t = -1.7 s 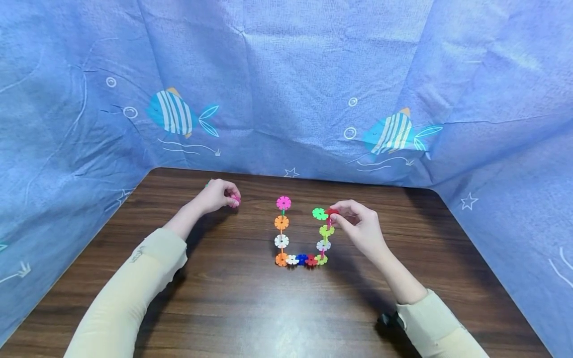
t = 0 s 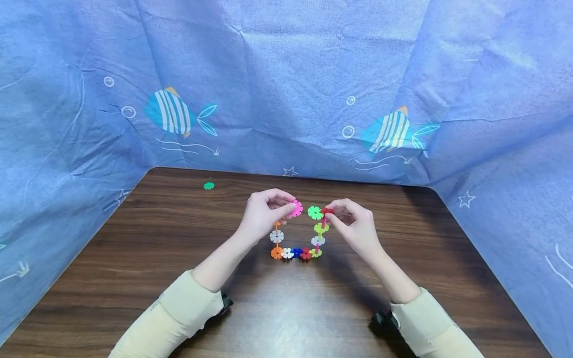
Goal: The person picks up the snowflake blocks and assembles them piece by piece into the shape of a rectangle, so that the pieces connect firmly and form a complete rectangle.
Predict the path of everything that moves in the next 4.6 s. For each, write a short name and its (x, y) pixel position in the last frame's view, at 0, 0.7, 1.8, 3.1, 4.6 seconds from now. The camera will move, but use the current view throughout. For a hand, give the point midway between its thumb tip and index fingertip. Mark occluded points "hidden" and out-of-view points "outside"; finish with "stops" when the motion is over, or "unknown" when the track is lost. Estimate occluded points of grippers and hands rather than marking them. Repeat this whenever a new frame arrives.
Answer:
pink snowflake block: (295, 208) (303, 210) (305, 210) (310, 210) (309, 212)
left hand: (296, 204) (304, 209) (305, 211) (248, 188) (211, 192)
right hand: (327, 213) (325, 213) (316, 217) (325, 215) (324, 217)

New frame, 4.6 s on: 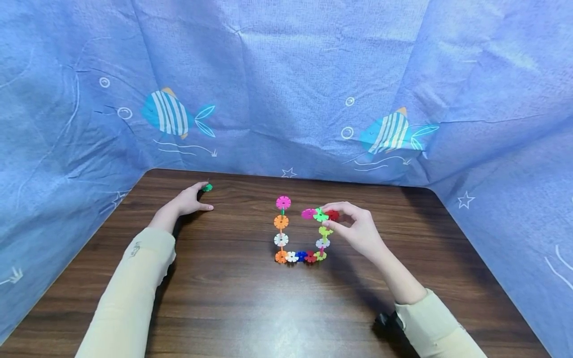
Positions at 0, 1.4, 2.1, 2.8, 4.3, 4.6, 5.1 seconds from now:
green snowflake block: (208, 187) (210, 204) (219, 205) (235, 197) (294, 215) stops
left hand: (209, 193) (211, 203) (220, 209) (238, 200) (294, 209) (296, 211) (297, 213)
right hand: (324, 219) (323, 219) (324, 220) (324, 220) (319, 222) (317, 224) (310, 221)

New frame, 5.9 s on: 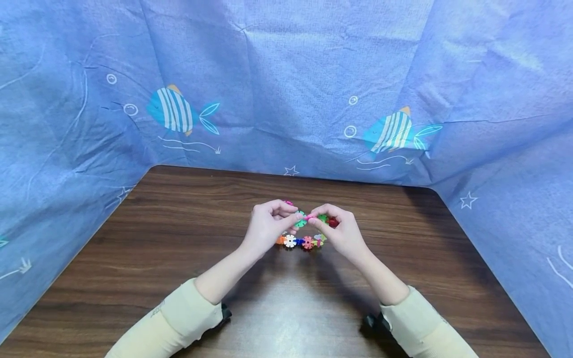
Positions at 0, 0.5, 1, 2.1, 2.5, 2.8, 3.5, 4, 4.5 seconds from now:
left hand: (301, 214) (284, 208) (285, 212) (289, 216) stops

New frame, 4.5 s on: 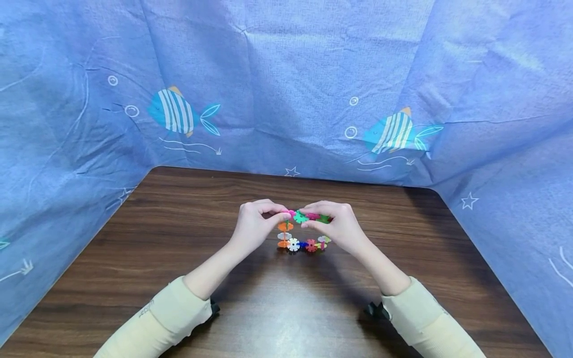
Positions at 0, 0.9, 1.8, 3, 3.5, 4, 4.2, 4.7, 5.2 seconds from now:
multicolored snowflake block frame: (304, 231) (306, 234) (308, 231) (297, 196) (295, 199) (295, 205) (295, 209) (296, 220) (299, 228)
pink snowflake block: (312, 216) (313, 220) (314, 217) (294, 166) (282, 171) (271, 186) (270, 194) (270, 216) (274, 227)
green snowflake block: (301, 217) (302, 221) (302, 217) (280, 169) (271, 177) (265, 193) (266, 202) (268, 225) (273, 235)
left hand: (291, 214) (294, 218) (294, 216) (269, 170) (262, 179) (260, 199) (261, 209) (266, 235) (269, 246)
right hand: (300, 220) (303, 224) (309, 216) (327, 222) (333, 217) (337, 204) (334, 202) (326, 205) (324, 212)

